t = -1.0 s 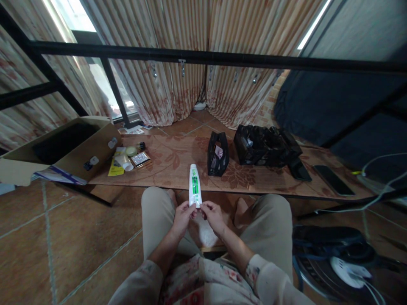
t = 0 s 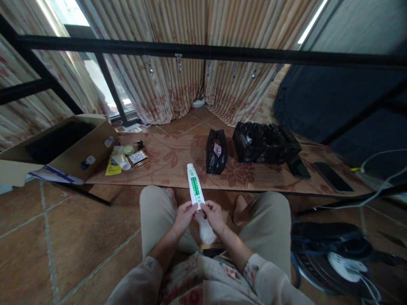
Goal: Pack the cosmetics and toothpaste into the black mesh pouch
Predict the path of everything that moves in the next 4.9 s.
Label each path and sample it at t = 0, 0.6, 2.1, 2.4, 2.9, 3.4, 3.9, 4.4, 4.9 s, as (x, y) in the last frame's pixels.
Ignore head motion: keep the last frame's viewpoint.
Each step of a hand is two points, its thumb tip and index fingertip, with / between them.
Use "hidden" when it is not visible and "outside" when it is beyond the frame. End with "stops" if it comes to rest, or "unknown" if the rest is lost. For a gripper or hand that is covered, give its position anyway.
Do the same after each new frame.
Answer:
white and green toothpaste tube: (195, 186) (196, 188) (198, 199) (200, 201) (200, 202) (199, 205) (200, 205) (200, 207) (194, 212)
left hand: (200, 205)/(199, 208) (202, 207)/(202, 209) (200, 205)/(199, 210) (201, 207)/(200, 210) (200, 206)/(199, 211) (200, 205)/(198, 211) (200, 205)/(196, 212) (198, 202)/(199, 203) (195, 199)/(196, 198)
right hand: (201, 204)/(202, 209) (202, 203)/(203, 211) (201, 206)/(203, 215) (201, 204)/(202, 212) (201, 205)/(201, 212) (199, 205)/(200, 212) (200, 204)/(198, 210) (200, 207)/(203, 217) (193, 224)/(198, 223)

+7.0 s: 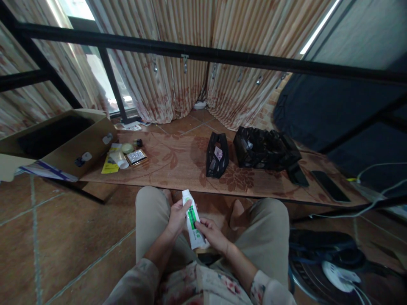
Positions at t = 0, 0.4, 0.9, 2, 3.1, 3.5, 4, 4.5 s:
white and green toothpaste tube: (193, 219) (195, 223) (194, 224) (228, 159) (216, 153) stops
left hand: (192, 201)/(192, 202) (191, 200)/(194, 204) (191, 199)/(195, 204) (194, 202)/(200, 205) (195, 203)/(199, 205) (196, 200)/(199, 202) (201, 180)/(202, 176) (206, 175)/(207, 174)
right hand: (195, 223)/(193, 228) (192, 216)/(192, 221) (190, 228)/(194, 230) (228, 162)/(224, 168) (222, 153)/(222, 158) (237, 160)/(232, 163) (214, 179)/(214, 178) (213, 172)/(213, 181)

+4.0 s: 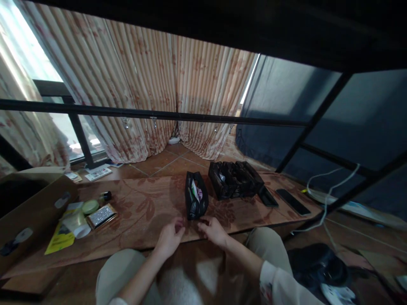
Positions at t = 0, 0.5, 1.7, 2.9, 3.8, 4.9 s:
left hand: (183, 228)/(185, 222) (189, 219)/(190, 217) (190, 212)/(191, 200) (194, 205)/(191, 190) (193, 205)/(193, 192) (193, 202)/(192, 193)
right hand: (197, 223)/(197, 221) (195, 217)/(197, 225) (208, 192)/(205, 192) (200, 197)/(197, 192) stops

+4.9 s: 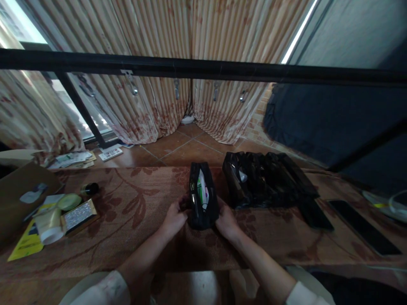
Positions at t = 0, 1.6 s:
right hand: (209, 208)/(205, 197) (213, 216)/(204, 203)

